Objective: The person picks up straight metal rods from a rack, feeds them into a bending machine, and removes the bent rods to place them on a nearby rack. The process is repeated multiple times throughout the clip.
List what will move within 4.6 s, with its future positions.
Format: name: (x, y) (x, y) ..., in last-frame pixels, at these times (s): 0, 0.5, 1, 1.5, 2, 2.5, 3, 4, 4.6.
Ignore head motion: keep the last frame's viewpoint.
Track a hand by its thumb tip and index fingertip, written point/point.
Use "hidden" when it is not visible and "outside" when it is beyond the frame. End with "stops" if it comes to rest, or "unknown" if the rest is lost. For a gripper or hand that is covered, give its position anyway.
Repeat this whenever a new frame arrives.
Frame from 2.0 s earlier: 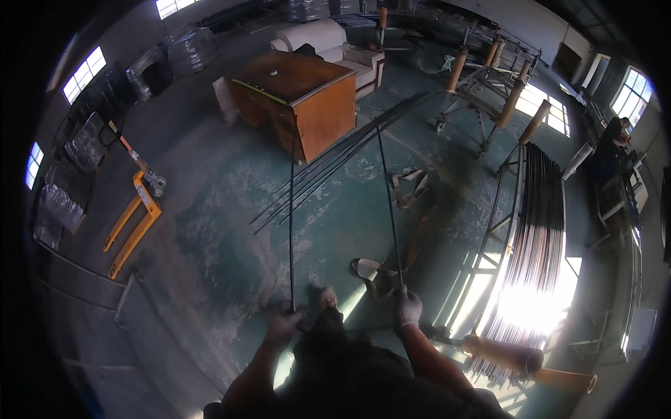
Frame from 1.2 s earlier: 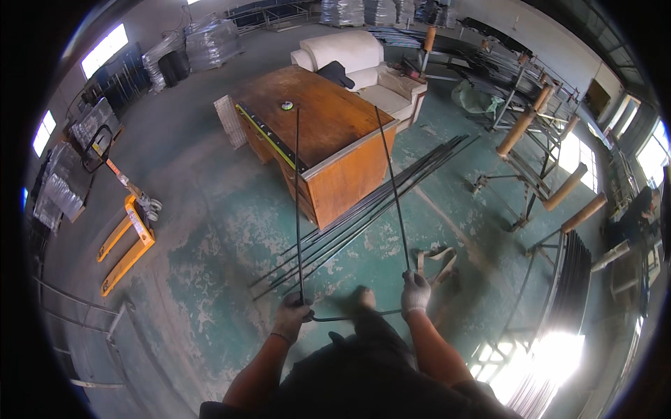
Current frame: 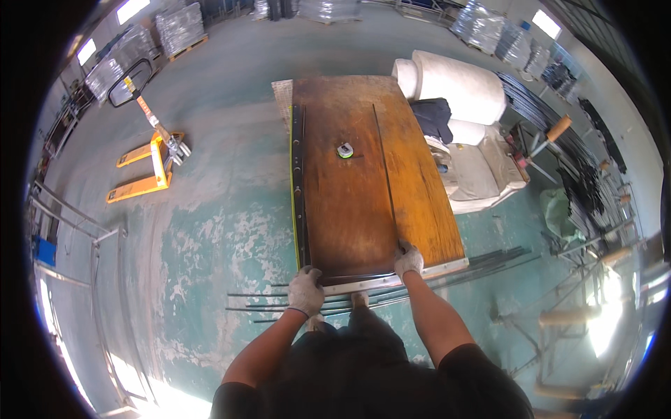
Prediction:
single U-shaped metal rod: (356, 282) (368, 277) (366, 280) (368, 278) (344, 273) (326, 295) (333, 290) (364, 280) (364, 280)
left hand: (316, 283)/(319, 273) (336, 288)/(337, 281) (334, 293)/(336, 287) (342, 285)/(338, 279) (324, 236)/(324, 232) (292, 260)/(298, 254) (276, 266)/(279, 258) (334, 296)/(333, 288) (334, 296)/(334, 290)
right hand: (398, 247)/(401, 242) (405, 256)/(405, 246) (403, 267)/(408, 259) (402, 258)/(408, 256) (350, 253)/(361, 242) (348, 264)/(356, 252) (369, 244)/(369, 252) (403, 265)/(406, 251) (403, 261)/(408, 252)

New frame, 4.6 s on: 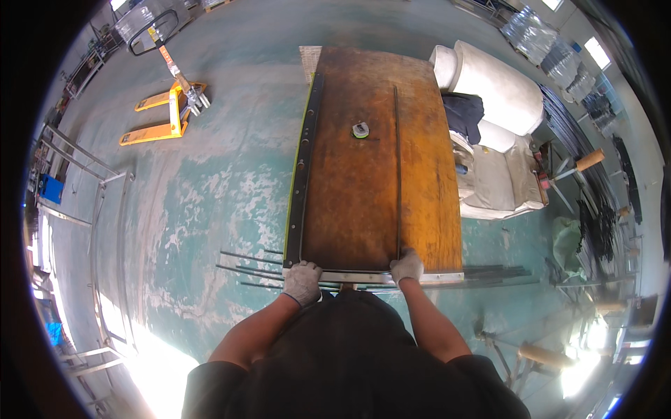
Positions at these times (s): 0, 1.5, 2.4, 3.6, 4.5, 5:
single U-shaped metal rod: (351, 271) (138, 379) (110, 412) hidden hidden hidden
left hand: (316, 282)/(317, 275) (119, 388)/(122, 386) (112, 417)/(113, 415) unknown
right hand: (396, 260)/(403, 251) (144, 354)/(151, 361) (109, 409)/(111, 408) unknown

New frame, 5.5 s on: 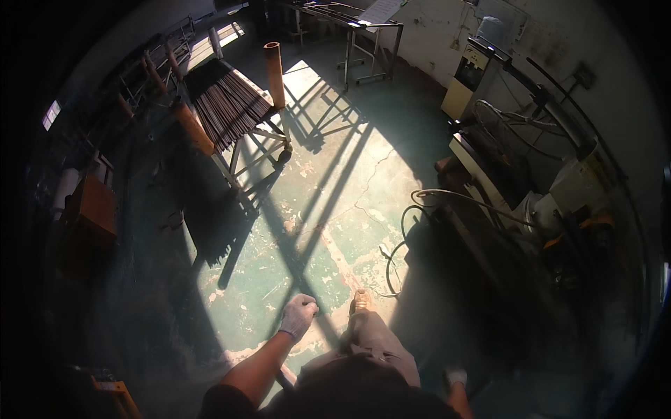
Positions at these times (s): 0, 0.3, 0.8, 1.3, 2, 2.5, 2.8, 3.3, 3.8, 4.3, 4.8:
bundle of metal rods: hidden hidden hidden hidden hidden (228, 108) (227, 103) (233, 98) (237, 115) (263, 96) (415, 178)
left hand: (313, 307)/(313, 305) (281, 245)/(279, 243) (194, 124)/(192, 122) (185, 95)/(182, 93) (183, 103)/(177, 100) (182, 103)/(176, 102) (183, 101)/(177, 100) (199, 94)/(192, 93) (242, 118)/(246, 120) (252, 72)/(255, 74) (382, 118)/(384, 116)
right hand: (444, 373)/(447, 373) (426, 325)/(429, 331) (303, 159)/(309, 161) (246, 142)/(258, 135) (235, 139)/(248, 129) (245, 132)/(252, 132) (242, 125)/(251, 128) (253, 118)/(260, 126) (275, 187)/(281, 189) (389, 257)/(389, 265) (458, 239)/(457, 240)

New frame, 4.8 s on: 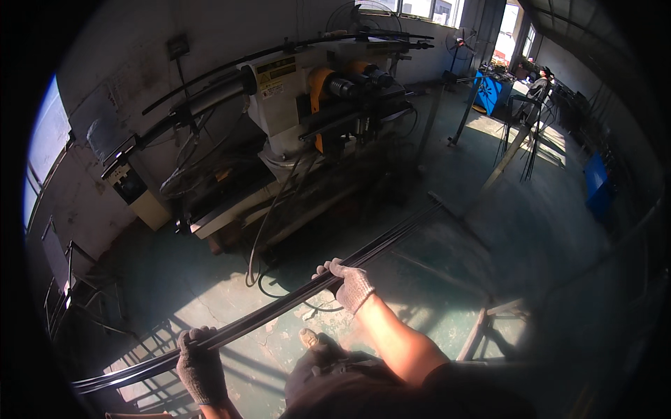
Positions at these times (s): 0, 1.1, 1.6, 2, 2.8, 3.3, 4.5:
bundle of metal rods: (275, 309) (356, 123) (354, 125) (357, 121) (336, 133) (324, 121) (321, 112)
left hand: (206, 341)/(202, 338) (239, 175)/(239, 174) (249, 154)/(256, 152) (240, 163)/(242, 163) (287, 141)/(282, 141) (207, 181)/(210, 180) (171, 217)/(166, 218)
right hand: (333, 261)/(334, 262) (375, 98)/(369, 99) (366, 101)/(361, 105) (368, 101)/(363, 104) (381, 124)/(381, 126) (394, 214)/(395, 215) (367, 218)/(369, 219)

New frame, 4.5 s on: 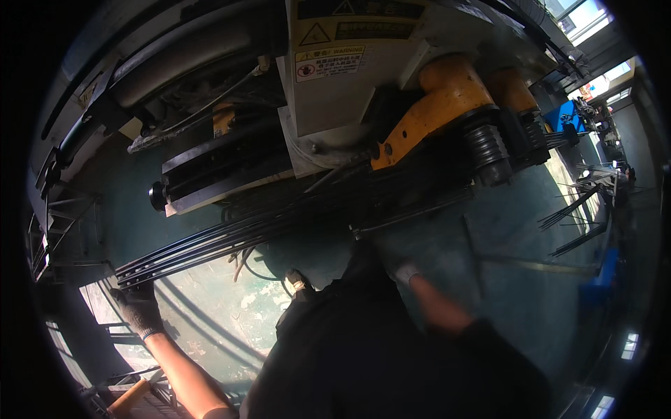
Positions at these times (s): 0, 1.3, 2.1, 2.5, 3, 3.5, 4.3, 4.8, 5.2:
bundle of metal rods: (419, 183) (462, 160) (462, 150) (465, 148) (451, 146) (451, 146) (460, 151) (460, 155) (459, 160)
left hand: (128, 280)/(124, 264) (294, 248)/(293, 251) (202, 178)/(181, 154) outside (585, 56)/(563, 4) (592, 60)/(580, 36) unknown
right hand: (391, 269)/(392, 265) (472, 203)/(471, 197) (503, 143)/(494, 136) (495, 134)/(491, 129) (493, 132)/(485, 129) (491, 132)/(488, 127) (488, 130)/(485, 128) (483, 134)/(478, 132) (475, 138)/(470, 134)

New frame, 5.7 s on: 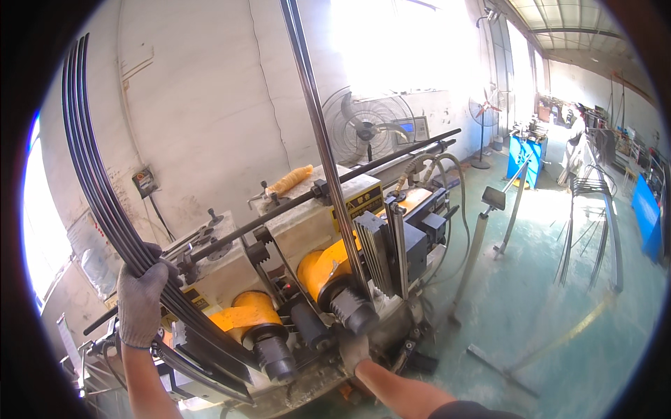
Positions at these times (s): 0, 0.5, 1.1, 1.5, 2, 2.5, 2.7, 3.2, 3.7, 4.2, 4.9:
bundle of metal rods: (315, 357) (318, 359) (459, 403) (595, 341) (612, 279) hidden hidden hidden hidden hidden hidden
left hand: (158, 264)/(157, 253) (158, 266)/(158, 258) outside/(208, 410) outside (481, 412)/(479, 409) outside outside unknown
right hand: (336, 329)/(333, 329) (331, 331)/(334, 329) (463, 371)/(461, 371) (601, 318)/(599, 317) (615, 258)/(616, 258) (565, 299)/(564, 290) (485, 393)/(482, 389) (407, 406)/(408, 401) outside unknown

